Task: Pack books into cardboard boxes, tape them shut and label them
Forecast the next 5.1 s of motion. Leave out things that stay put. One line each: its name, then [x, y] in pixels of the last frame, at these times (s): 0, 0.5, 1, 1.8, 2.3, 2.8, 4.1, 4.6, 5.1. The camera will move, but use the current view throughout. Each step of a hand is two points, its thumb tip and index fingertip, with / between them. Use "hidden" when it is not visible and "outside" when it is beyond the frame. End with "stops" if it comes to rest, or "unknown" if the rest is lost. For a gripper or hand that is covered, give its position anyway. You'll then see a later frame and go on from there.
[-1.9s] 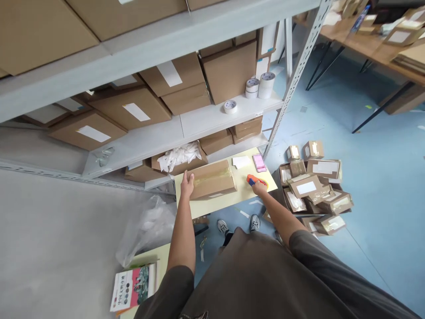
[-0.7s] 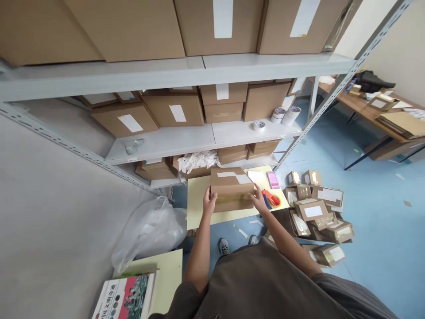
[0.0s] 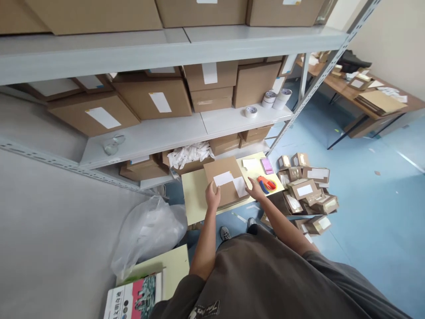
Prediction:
white shipping label: hidden hidden hidden [250, 158] [251, 155] [259, 154] [243, 163] [242, 164] [238, 164]
strip of white labels: [250, 165] [250, 165] [248, 164] [258, 159] [256, 159] [259, 155] [252, 169] stops
left hand: [218, 186]/[213, 180] [245, 167]/[242, 162] [246, 163]/[243, 162] [243, 159]/[244, 159] [249, 159]/[245, 151] unknown
right hand: [247, 189]/[247, 177] [259, 171]/[259, 164] [256, 173]/[252, 167] [257, 159]/[257, 161] [259, 155]/[262, 159] [260, 159]/[259, 158] [255, 161]/[254, 163] [254, 159]/[254, 161] [255, 157]/[255, 160]

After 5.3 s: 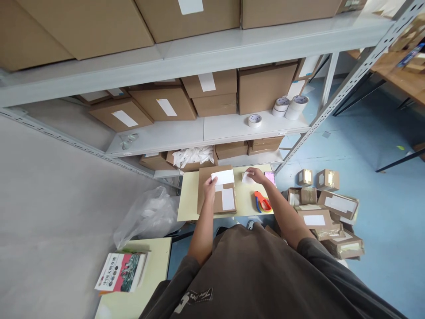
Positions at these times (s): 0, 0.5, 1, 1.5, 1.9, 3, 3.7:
white shipping label: [223, 177] [204, 189] [176, 196] [192, 190] [205, 191] [234, 210] [246, 205]
left hand: [217, 177]/[217, 179] [200, 189]/[199, 178] [177, 201]/[182, 198] [192, 197]/[195, 194] [205, 198]/[208, 194] [239, 209]/[239, 206] [246, 206]/[246, 203]
right hand: [247, 175]/[246, 174] [217, 187]/[217, 180] [180, 199]/[187, 200] [201, 205]/[203, 205] [214, 205]/[216, 206] [238, 208]/[239, 210] [250, 207]/[249, 208]

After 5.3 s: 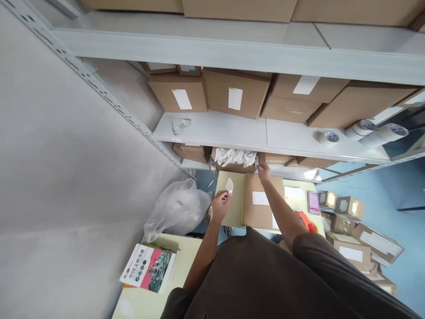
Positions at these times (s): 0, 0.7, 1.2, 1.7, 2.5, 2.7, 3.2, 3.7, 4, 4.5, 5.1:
taped cardboard box: [263, 201] [263, 201] [263, 201] [263, 201] [263, 201] [263, 201] [263, 201] [262, 200] [256, 197] [237, 194] [245, 190]
white shipping label: [229, 186] [259, 195] [254, 204] [254, 203] [255, 204] [254, 204] [254, 202] [250, 203] [250, 203] hidden hidden
left hand: [230, 194]/[231, 195] [267, 203]/[262, 202] [264, 213]/[263, 217] [263, 214]/[262, 218] [263, 215]/[260, 217] [262, 214]/[255, 216] [271, 214]/[272, 204] [259, 212]/[255, 201] [247, 211]/[244, 199] unknown

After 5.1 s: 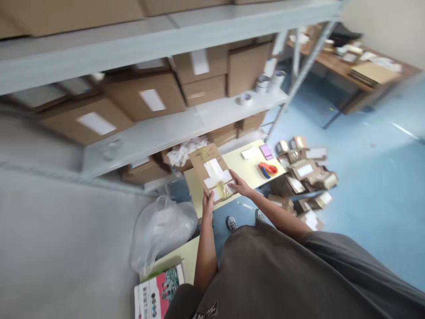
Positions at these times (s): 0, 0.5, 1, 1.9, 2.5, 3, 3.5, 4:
taped cardboard box: [213, 174] [286, 163] [332, 198] [321, 201] stops
orange and blue tape dispenser: [268, 169] [268, 169] [268, 169] [268, 169] [268, 169] [268, 166] [268, 166] [271, 147]
left hand: [212, 190]/[209, 183] [292, 174]/[288, 167] [352, 195]/[345, 184] [288, 161]/[283, 154] [241, 157]/[237, 149] [255, 165]/[252, 159] [257, 166]/[253, 161] [251, 148]/[250, 144]
right hand: [228, 184]/[229, 170] [312, 184]/[319, 175] [372, 216]/[377, 216] [317, 165]/[316, 157] [270, 155]/[270, 145] [268, 168]/[270, 164] [268, 171]/[267, 169] [273, 154]/[272, 151]

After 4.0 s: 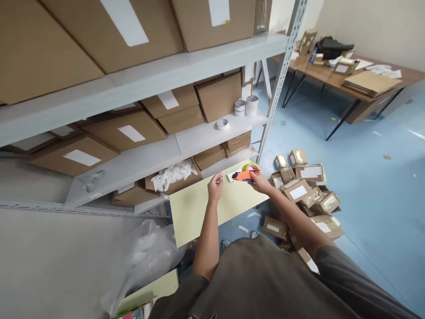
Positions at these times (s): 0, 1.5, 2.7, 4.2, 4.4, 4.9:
orange and blue tape dispenser: [246, 175] [217, 196] [224, 188] [213, 146] [211, 141] [209, 138]
left hand: [222, 177]/[222, 172] [202, 193]/[206, 195] [194, 188]/[198, 191] [206, 181]/[188, 167] [209, 178]/[196, 165] [199, 172]/[187, 163]
right hand: [248, 182]/[247, 179] [219, 206]/[221, 199] [218, 198]/[222, 191] [208, 152]/[212, 144] [208, 146]/[210, 139] [211, 142]/[208, 137]

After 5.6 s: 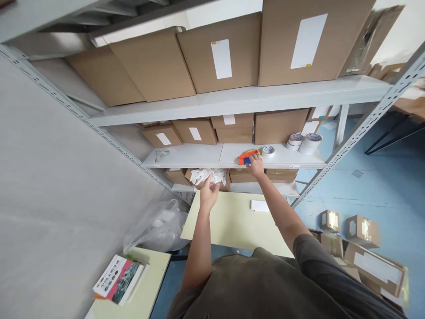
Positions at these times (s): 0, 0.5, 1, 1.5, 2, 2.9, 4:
book with white and pink cover: [117, 279] [117, 279] [117, 279] [113, 286] [123, 291] [108, 244] [217, 181]
left hand: [217, 184]/[213, 173] [200, 220]/[199, 211] [134, 278]/[129, 271] [112, 308]/[107, 305] [127, 303]/[127, 305] [96, 276]/[99, 259] [215, 191]/[215, 180]
right hand: [247, 164]/[246, 155] [222, 204]/[218, 199] [158, 251]/[153, 247] [129, 272]/[123, 265] [140, 280]/[136, 278] [124, 243]/[127, 232] [220, 195]/[222, 184]

